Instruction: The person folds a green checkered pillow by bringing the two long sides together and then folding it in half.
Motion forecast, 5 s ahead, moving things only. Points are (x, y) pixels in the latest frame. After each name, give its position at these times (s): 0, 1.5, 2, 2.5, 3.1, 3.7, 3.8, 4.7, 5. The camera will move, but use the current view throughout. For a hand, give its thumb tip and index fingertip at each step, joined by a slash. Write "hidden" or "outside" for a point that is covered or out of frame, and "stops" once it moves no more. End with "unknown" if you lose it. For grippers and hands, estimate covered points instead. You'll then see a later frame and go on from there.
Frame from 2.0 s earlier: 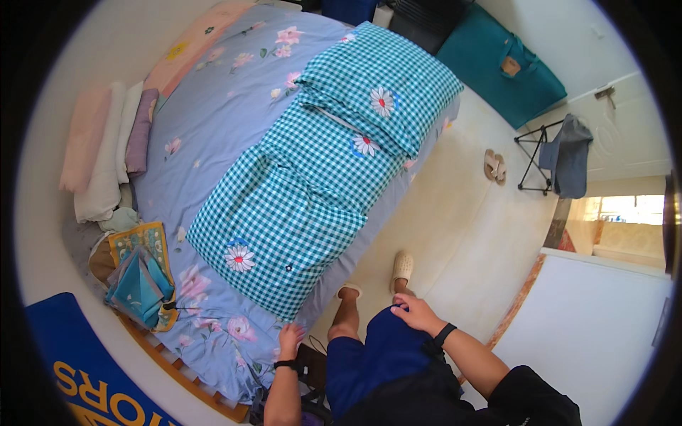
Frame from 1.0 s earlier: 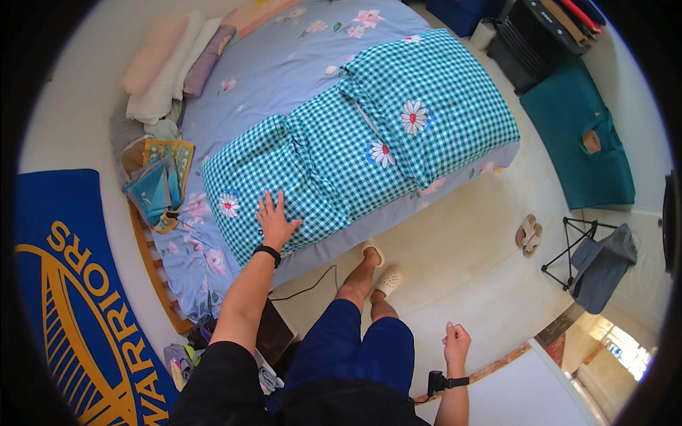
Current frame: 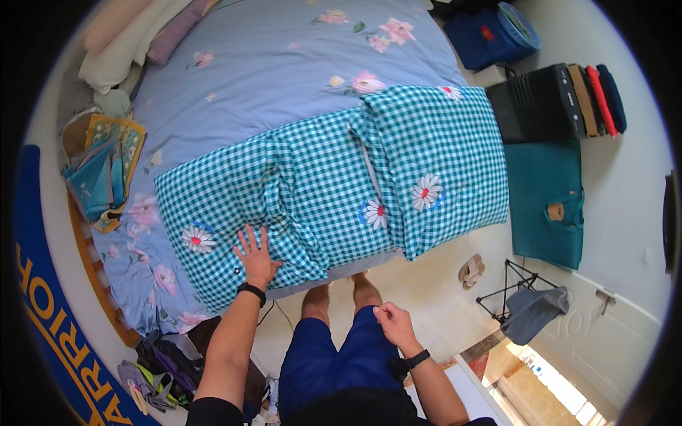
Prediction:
green checkered quilt with daisies: (330, 186) (313, 186) (317, 182) (321, 203) (355, 191) (366, 199) (373, 181) (375, 188) (373, 200)
left hand: (281, 265)/(264, 229) (402, 160)/(409, 122) (408, 168)/(406, 134) (366, 234)/(342, 208) (178, 285)/(180, 285) (218, 251)/(228, 259) (220, 251)/(230, 258) (237, 244)/(237, 240) (237, 261)/(238, 259)
right hand: (377, 310)/(379, 314) (389, 257)/(389, 232) (461, 220)/(467, 209) (515, 197)/(514, 197) (514, 190)/(511, 185) (264, 266)/(260, 260) (248, 261)/(247, 257) (228, 233)/(227, 236) (220, 240)/(221, 238)

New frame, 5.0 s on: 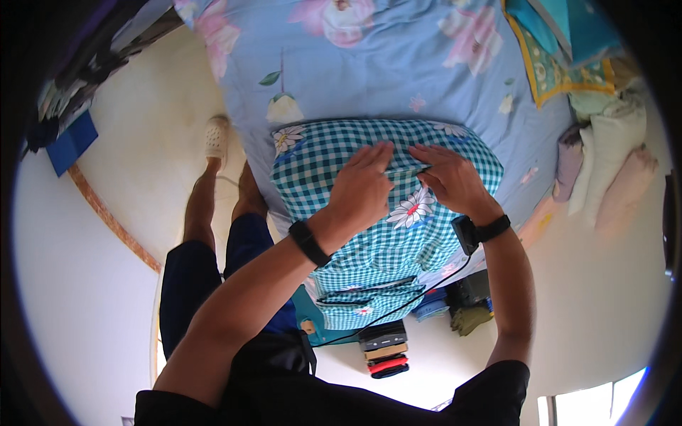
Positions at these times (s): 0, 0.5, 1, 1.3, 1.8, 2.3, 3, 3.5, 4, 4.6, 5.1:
green checkered quilt with daisies: (378, 261) (374, 257) (388, 257) (403, 251) (416, 265) (412, 270) (402, 289) (402, 289) (402, 289) (410, 271) (402, 257)
left hand: (387, 187)/(385, 179) (363, 179)/(348, 175) (329, 169)/(318, 166) (318, 160)/(302, 158) (408, 117)/(407, 107) (394, 143)/(443, 157) (378, 148)/(406, 139) (411, 210)/(435, 197) (384, 185)/(408, 159) (414, 171)/(463, 176) (410, 166)/(454, 161)
right hand: (422, 174)/(422, 169) (455, 180)/(459, 183) (472, 158)/(466, 146) (500, 180)/(503, 172) (381, 219)/(402, 215) (290, 194)/(308, 184) (257, 261)/(268, 251) (249, 301)/(254, 294) (244, 283)/(248, 276) (290, 282)/(295, 273) (297, 203)/(337, 199)

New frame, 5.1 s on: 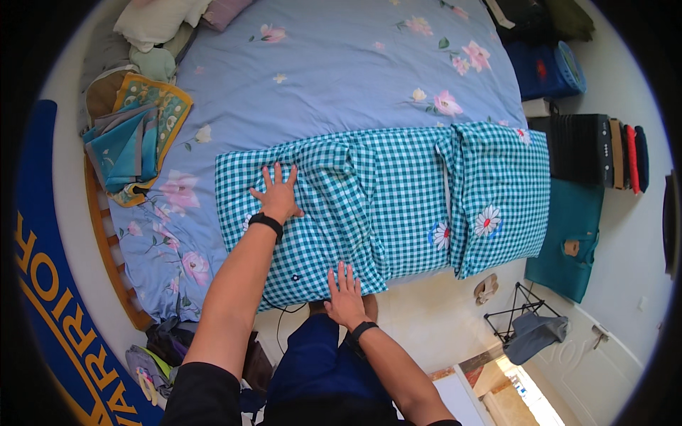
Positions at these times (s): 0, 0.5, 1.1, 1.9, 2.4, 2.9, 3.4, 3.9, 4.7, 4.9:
green checkered quilt with daisies: (405, 202) (404, 198) (395, 196) (410, 203) (404, 199) (413, 190) (405, 194) (404, 193) (397, 195) (394, 196)
left hand: (300, 217)/(294, 168) (283, 202)/(273, 155) (298, 193)/(310, 144) (390, 98)/(375, 92) (395, 103)/(371, 102) (415, 110)/(393, 102) (408, 108)/(392, 107) (372, 173)/(362, 162) (376, 171)/(363, 163) (378, 172)/(365, 165)
right hand: (327, 302)/(332, 271) (339, 296)/(340, 282) (398, 281)/(392, 280) (413, 247)/(404, 248) (417, 247)/(408, 244) (419, 248)/(416, 243) (422, 260)/(415, 254) (467, 246)/(473, 233) (410, 163)/(413, 148) (403, 158)/(406, 145)

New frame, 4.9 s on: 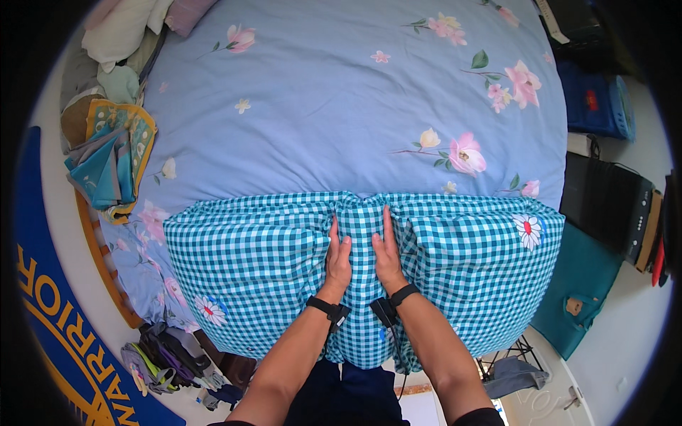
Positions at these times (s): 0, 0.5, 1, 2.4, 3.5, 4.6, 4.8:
green checkered quilt with daisies: (362, 266) (363, 271) (365, 271) (357, 259) (364, 266) (345, 269) (346, 267)
left hand: (346, 240)/(337, 222) (352, 233)/(339, 214) (350, 289)/(340, 270) (337, 306)/(333, 292) (357, 341)/(345, 329) (353, 347)/(333, 332) (358, 351)/(335, 333)
right hand: (376, 234)/(386, 210) (374, 229)/(388, 203) (372, 296)/(390, 275) (374, 316)/(385, 300) (388, 338)/(389, 323) (368, 345)/(376, 328) (368, 346)/(372, 334)

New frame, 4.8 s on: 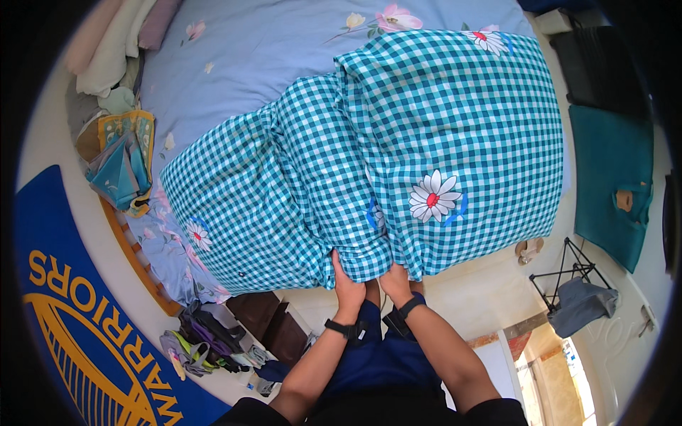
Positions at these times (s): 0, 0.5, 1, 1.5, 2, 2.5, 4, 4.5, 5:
left hand: (363, 266)/(334, 247) (364, 273)/(334, 250) (339, 266)/(343, 260) (329, 235)/(345, 228) (339, 245)/(352, 243) (320, 221)/(319, 210) (299, 129)/(301, 124) (300, 147)/(308, 142) (304, 158)/(316, 153)
right hand: (376, 261)/(384, 248) (379, 271)/(395, 251) (392, 261)/(400, 256) (393, 218)/(387, 227) (380, 224)/(374, 239) (373, 219)/(387, 199) (318, 112)/(343, 104) (343, 134)/(359, 126) (360, 145)/(368, 143)

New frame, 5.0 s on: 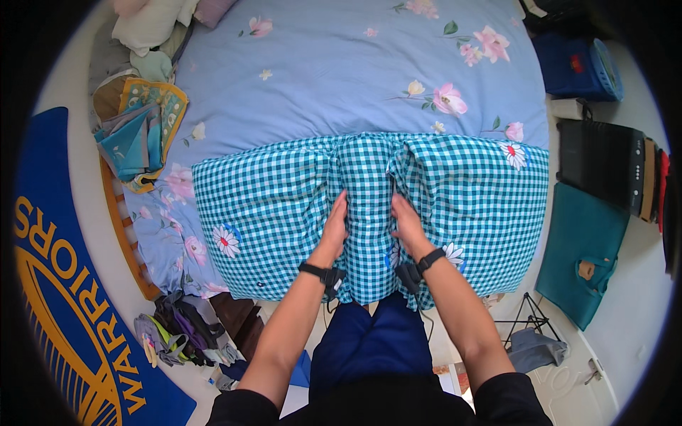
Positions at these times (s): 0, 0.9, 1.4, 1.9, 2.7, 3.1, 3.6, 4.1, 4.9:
left hand: (344, 196)/(348, 191) (347, 233)/(349, 226) (344, 242)/(346, 235) (349, 263)/(346, 255) (344, 261)/(344, 262) (339, 264)/(343, 268) (337, 247)/(343, 251) (340, 206)/(344, 213) (343, 188)/(338, 190)
right hand: (393, 198)/(393, 193) (391, 225)/(387, 219) (385, 240)/(383, 232) (392, 261)/(390, 253) (394, 262)/(387, 264) (390, 273)/(386, 274) (392, 254)/(391, 252) (389, 222)/(396, 220) (390, 190)/(396, 192)

